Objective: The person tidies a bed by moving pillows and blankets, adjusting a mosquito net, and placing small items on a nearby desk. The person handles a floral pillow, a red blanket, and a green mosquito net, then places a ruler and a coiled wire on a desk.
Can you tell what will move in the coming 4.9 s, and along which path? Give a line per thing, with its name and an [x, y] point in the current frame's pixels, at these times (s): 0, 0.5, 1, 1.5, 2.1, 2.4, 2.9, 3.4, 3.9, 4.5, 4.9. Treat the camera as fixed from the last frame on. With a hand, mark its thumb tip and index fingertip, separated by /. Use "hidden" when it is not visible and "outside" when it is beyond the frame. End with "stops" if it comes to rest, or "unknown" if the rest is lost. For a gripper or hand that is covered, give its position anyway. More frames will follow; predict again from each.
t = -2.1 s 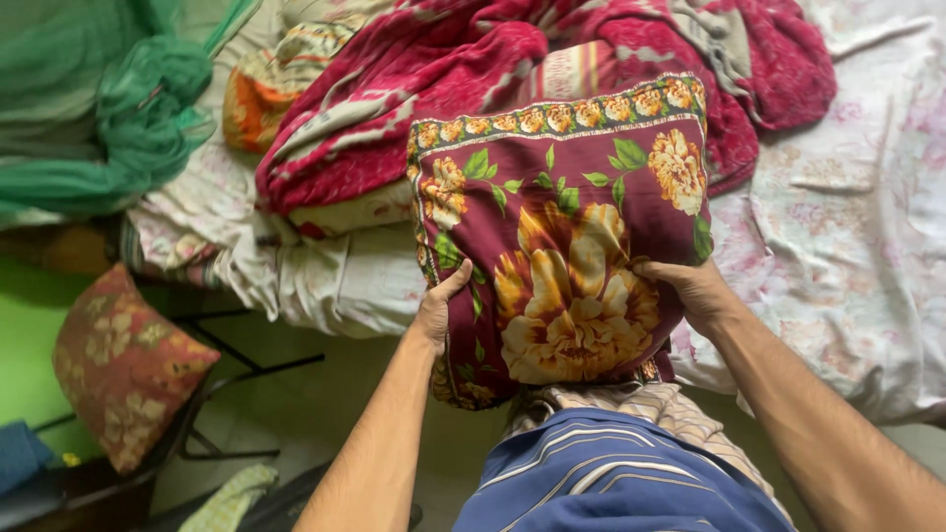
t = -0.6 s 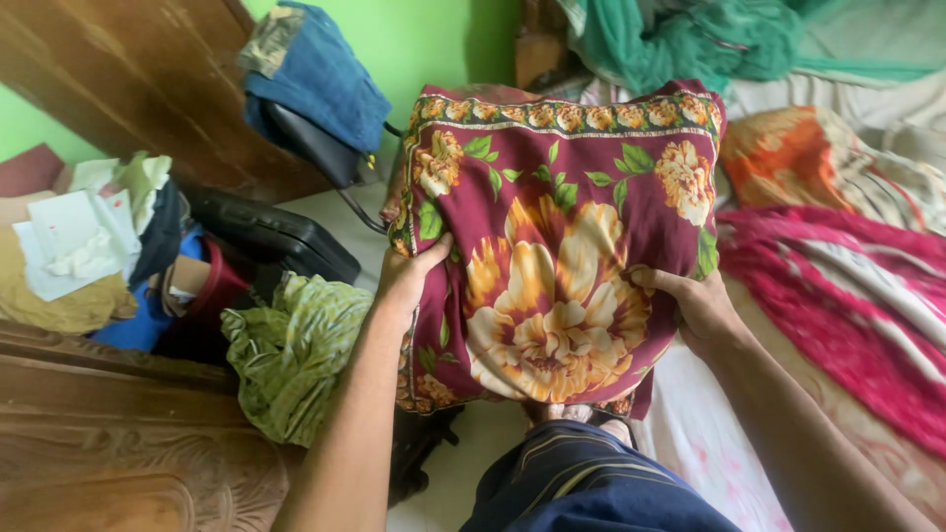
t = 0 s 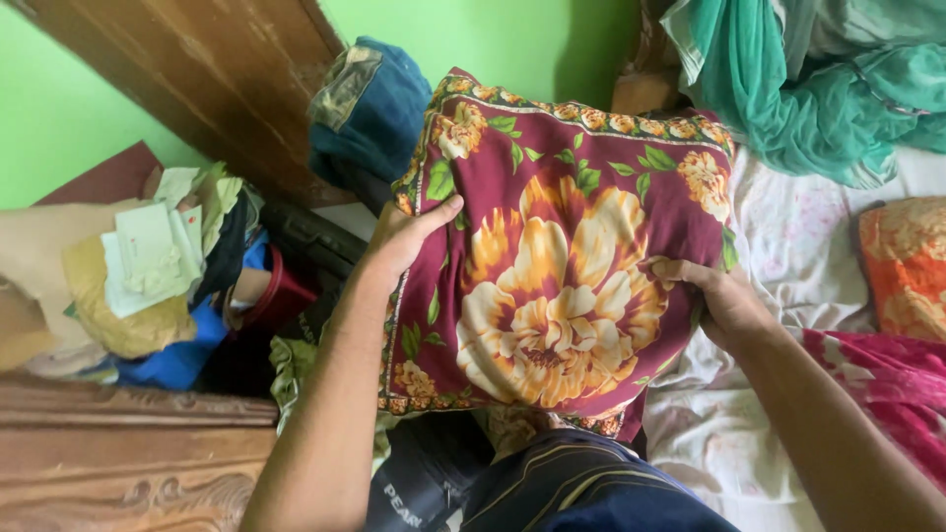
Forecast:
maroon floral pillow: [554, 259] [525, 183] [529, 190] [527, 188] [533, 181] stops
left hand: [461, 204]/[452, 196] [452, 100]/[429, 101] [504, 210]/[493, 186] [533, 169]/[523, 131] [619, 190]/[626, 155] [701, 285]/[723, 246] [793, 397]/[833, 355] [770, 272]/[798, 233] [897, 255]/outside outside outside
right hand: [665, 270]/[653, 265] [614, 145]/[633, 155] [561, 226]/[583, 206] [598, 219]/[612, 222] [671, 267]/[685, 256] [749, 393]/[768, 381] outside [850, 360]/[853, 360] outside outside unknown

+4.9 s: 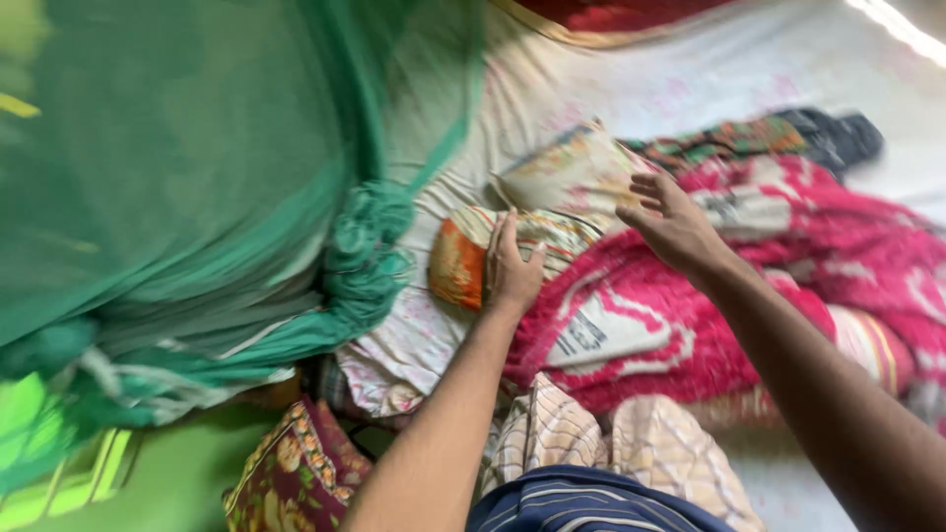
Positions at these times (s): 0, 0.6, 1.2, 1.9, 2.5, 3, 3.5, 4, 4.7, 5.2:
green mosquito net: [222, 229] [222, 229] [222, 229] outside outside outside outside outside outside outside
left hand: [541, 244]/[510, 206] [316, 109]/[297, 88] outside outside outside outside outside outside outside [174, 84]/[103, 133]
right hand: [619, 208]/[635, 176] [325, 73]/[352, 53] outside outside outside outside outside outside [184, 29]/[192, 37] outside

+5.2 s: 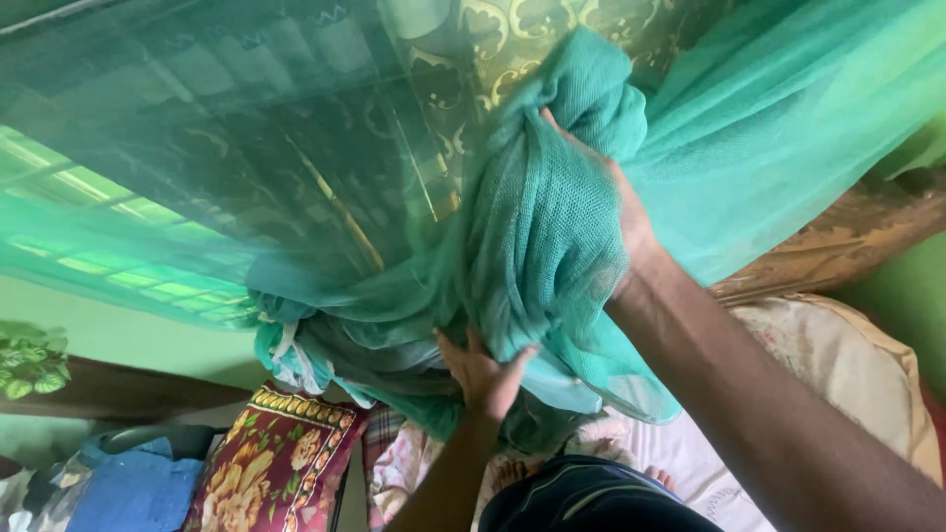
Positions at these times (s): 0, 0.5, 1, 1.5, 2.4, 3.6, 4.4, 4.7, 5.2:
green mosquito net: [540, 229] [505, 269] [522, 303] [474, 315] [477, 323] [538, 234] [478, 187] [482, 134] [501, 127]
left hand: [543, 357]/[457, 311] [527, 338]/[491, 319] [471, 322]/[465, 309] [353, 391]/[350, 365] [350, 340]/[350, 338] [455, 204]/[505, 186] [371, 189]/[411, 181] [358, 176]/[390, 163] [406, 155]/[438, 142]
right hand: [550, 120]/[524, 132] [550, 373]/[541, 343] [533, 298]/[526, 282] [475, 290]/[477, 279] [519, 350]/[525, 336] [593, 328]/[611, 285] [435, 207]/[481, 150] [429, 136]/[484, 75] [481, 190]/[545, 123]

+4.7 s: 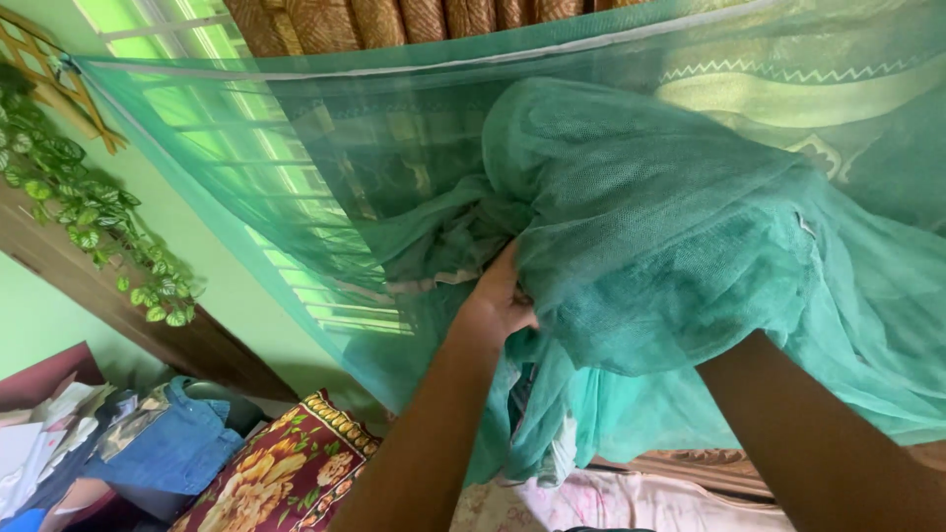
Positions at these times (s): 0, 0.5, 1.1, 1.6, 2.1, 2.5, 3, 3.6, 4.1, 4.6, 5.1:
green mosquito net: [628, 236] [645, 234] [603, 234] [613, 226] [649, 276] [650, 312] [600, 310] [588, 279] [585, 293] [723, 265] [723, 265]
left hand: [530, 236]/[556, 234] [571, 232]/[598, 231] [536, 246]/[560, 244] [528, 251]/[550, 247] [543, 265]/[565, 260] [547, 283]/[571, 280] [541, 348]/[539, 318] [562, 279]/[560, 262] [526, 309]/[517, 296] [589, 461]/[577, 430] outside/[832, 527]
right hand: [629, 222]/[666, 191] [632, 279]/[695, 244] [570, 345]/[569, 357] [620, 342]/[620, 345] [684, 359]/[685, 362] [682, 433]/[683, 433] [629, 342]/[599, 353] [613, 294]/[608, 309] [596, 356]/[597, 365] [665, 499]/[683, 512] outside

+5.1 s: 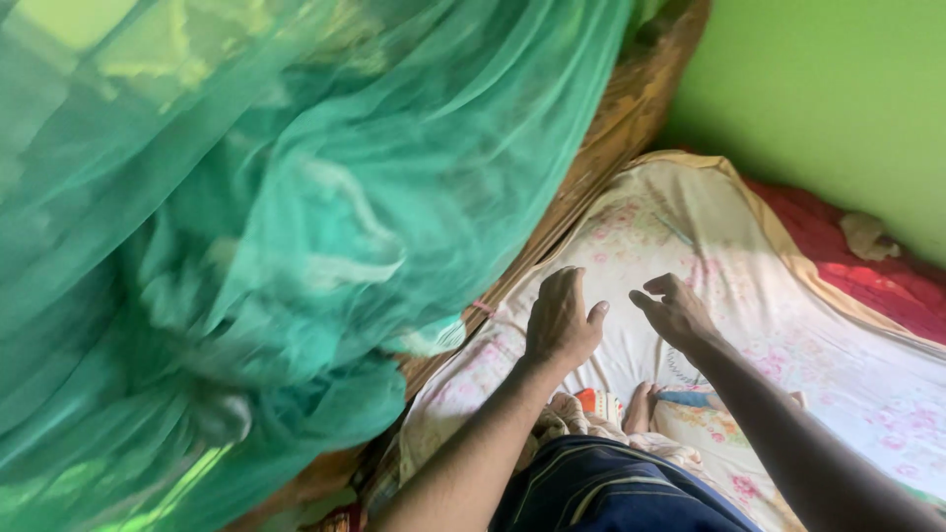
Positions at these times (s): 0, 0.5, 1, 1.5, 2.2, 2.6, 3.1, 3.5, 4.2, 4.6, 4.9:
light blue pen: [673, 231] [673, 231] [673, 231] [673, 231] [673, 231] [678, 230] [701, 219] [735, 184] outside outside outside
left hand: [606, 304]/[581, 267] [712, 209]/[690, 176] [699, 270]/[690, 263] [669, 202]/[665, 206] [658, 202]/[660, 203] [661, 220]/[670, 209] [676, 212]/[675, 207] [701, 171]/[704, 169] [917, 50]/[926, 45] outside outside
right hand: [634, 295]/[652, 289] [767, 233]/[769, 243] [759, 194]/[765, 214] [719, 203]/[722, 220] [703, 207]/[708, 209] [721, 208]/[728, 209] [730, 219]/[744, 215] [759, 190]/[761, 191] outside outside outside

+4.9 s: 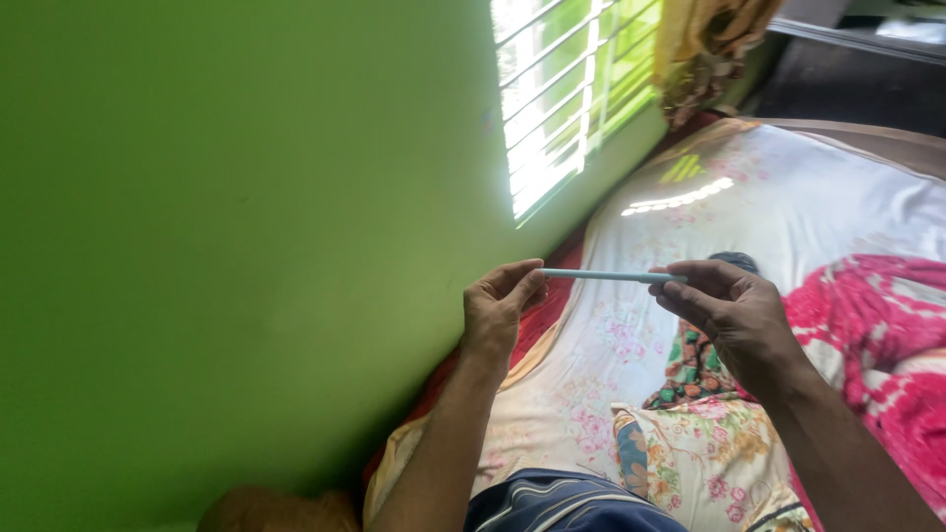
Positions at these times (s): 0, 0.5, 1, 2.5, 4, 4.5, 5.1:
light blue pen: [610, 275] [633, 153] [711, 92] outside outside outside outside
left hand: [537, 274]/[540, 263] [577, 153]/[585, 157] [662, 94]/[664, 101] outside outside outside outside
right hand: [677, 286]/[670, 272] [707, 198]/[711, 191] [769, 151]/[768, 150] outside outside outside outside

